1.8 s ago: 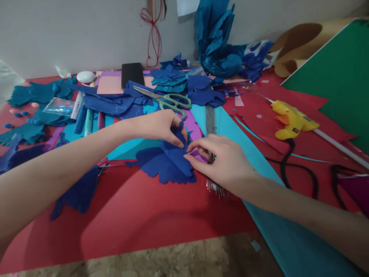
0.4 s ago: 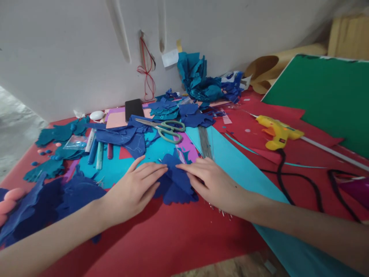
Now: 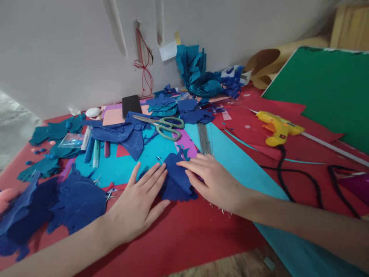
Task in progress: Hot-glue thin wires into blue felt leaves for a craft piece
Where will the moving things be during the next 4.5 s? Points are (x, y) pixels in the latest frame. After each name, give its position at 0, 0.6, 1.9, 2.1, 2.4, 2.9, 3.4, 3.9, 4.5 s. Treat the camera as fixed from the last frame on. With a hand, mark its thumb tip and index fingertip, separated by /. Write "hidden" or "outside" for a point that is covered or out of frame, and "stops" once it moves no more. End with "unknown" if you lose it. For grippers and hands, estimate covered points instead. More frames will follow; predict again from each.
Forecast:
left hand: (168, 200)/(171, 173) (174, 197)/(174, 172) (198, 266)/(209, 246) (196, 273)/(205, 272) (183, 241)/(180, 247) (166, 209)/(167, 220) (163, 207)/(170, 214) (166, 197)/(177, 186) (172, 171)/(181, 172)
right hand: (187, 169)/(175, 164) (187, 170)/(177, 167) (188, 167)/(177, 165) (189, 167)/(178, 165) (189, 167)/(180, 170) (208, 145)/(206, 148) (196, 135)/(199, 131) (195, 139)/(207, 141) (196, 153)/(212, 155)

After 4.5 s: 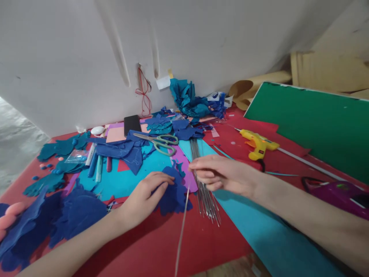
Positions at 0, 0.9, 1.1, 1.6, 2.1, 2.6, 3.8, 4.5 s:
thin silver wire: (184, 215) (166, 147) (155, 148) (152, 166) (148, 160) (153, 176) (143, 169) (136, 169)
thin silver wire: hidden (185, 140) (189, 146) hidden hidden hidden hidden hidden
left hand: (168, 184)/(176, 185) (158, 167)/(160, 174) (154, 165)/(155, 171) (157, 167)/(159, 174) (160, 174)/(162, 182) (153, 198)/(153, 221) (148, 173)/(152, 169) (142, 173)/(146, 169)
right hand: (187, 168)/(199, 170) (173, 150)/(177, 154) (188, 142)/(193, 145) (177, 146)/(179, 152) (144, 153)/(145, 160) (150, 171)/(150, 177) (161, 142)/(159, 141) (158, 140)/(162, 139)

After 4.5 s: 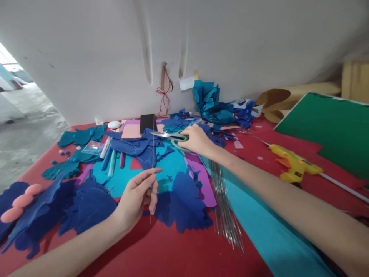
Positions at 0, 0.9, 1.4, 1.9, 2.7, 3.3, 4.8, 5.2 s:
thin silver wire: (153, 168) (153, 153) (164, 149) (165, 151) (168, 170) (171, 195) (185, 202) (184, 200)
green-handled scissors: (172, 138) hidden hidden hidden (179, 150) (182, 155) stops
left hand: (159, 174)/(163, 169) (157, 153)/(163, 152) (164, 152)/(173, 157) (165, 152)/(172, 158) (171, 155)/(178, 162) (169, 177)/(172, 184) (185, 238)/(190, 223) (187, 241)/(192, 219)

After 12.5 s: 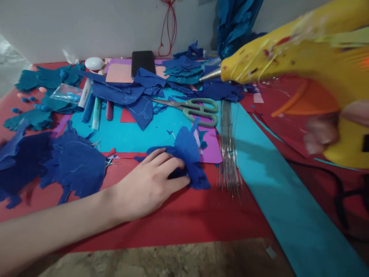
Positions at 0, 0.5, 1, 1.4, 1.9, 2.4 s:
yellow hot glue gun: hidden hidden (290, 140) (266, 148) (245, 160) (248, 162)
left hand: (180, 179)/(189, 180) (178, 179)/(190, 181) (173, 180)/(191, 180) (166, 175)/(188, 180) (172, 176)/(187, 181) (174, 176)/(186, 182)

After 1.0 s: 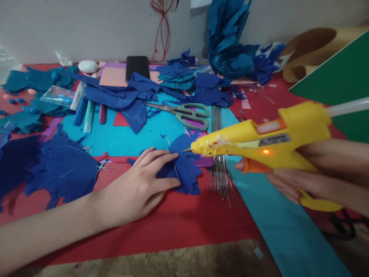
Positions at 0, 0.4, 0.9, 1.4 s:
yellow hot glue gun: (271, 146) (250, 154) (231, 165) (233, 167)
left hand: (166, 184)/(183, 185) (158, 180)/(181, 185) (165, 181)/(179, 185) (166, 181)/(178, 187)
right hand: (279, 176)/(295, 183) (264, 176)/(256, 189) (236, 182)/(240, 196) (242, 186)/(244, 198)

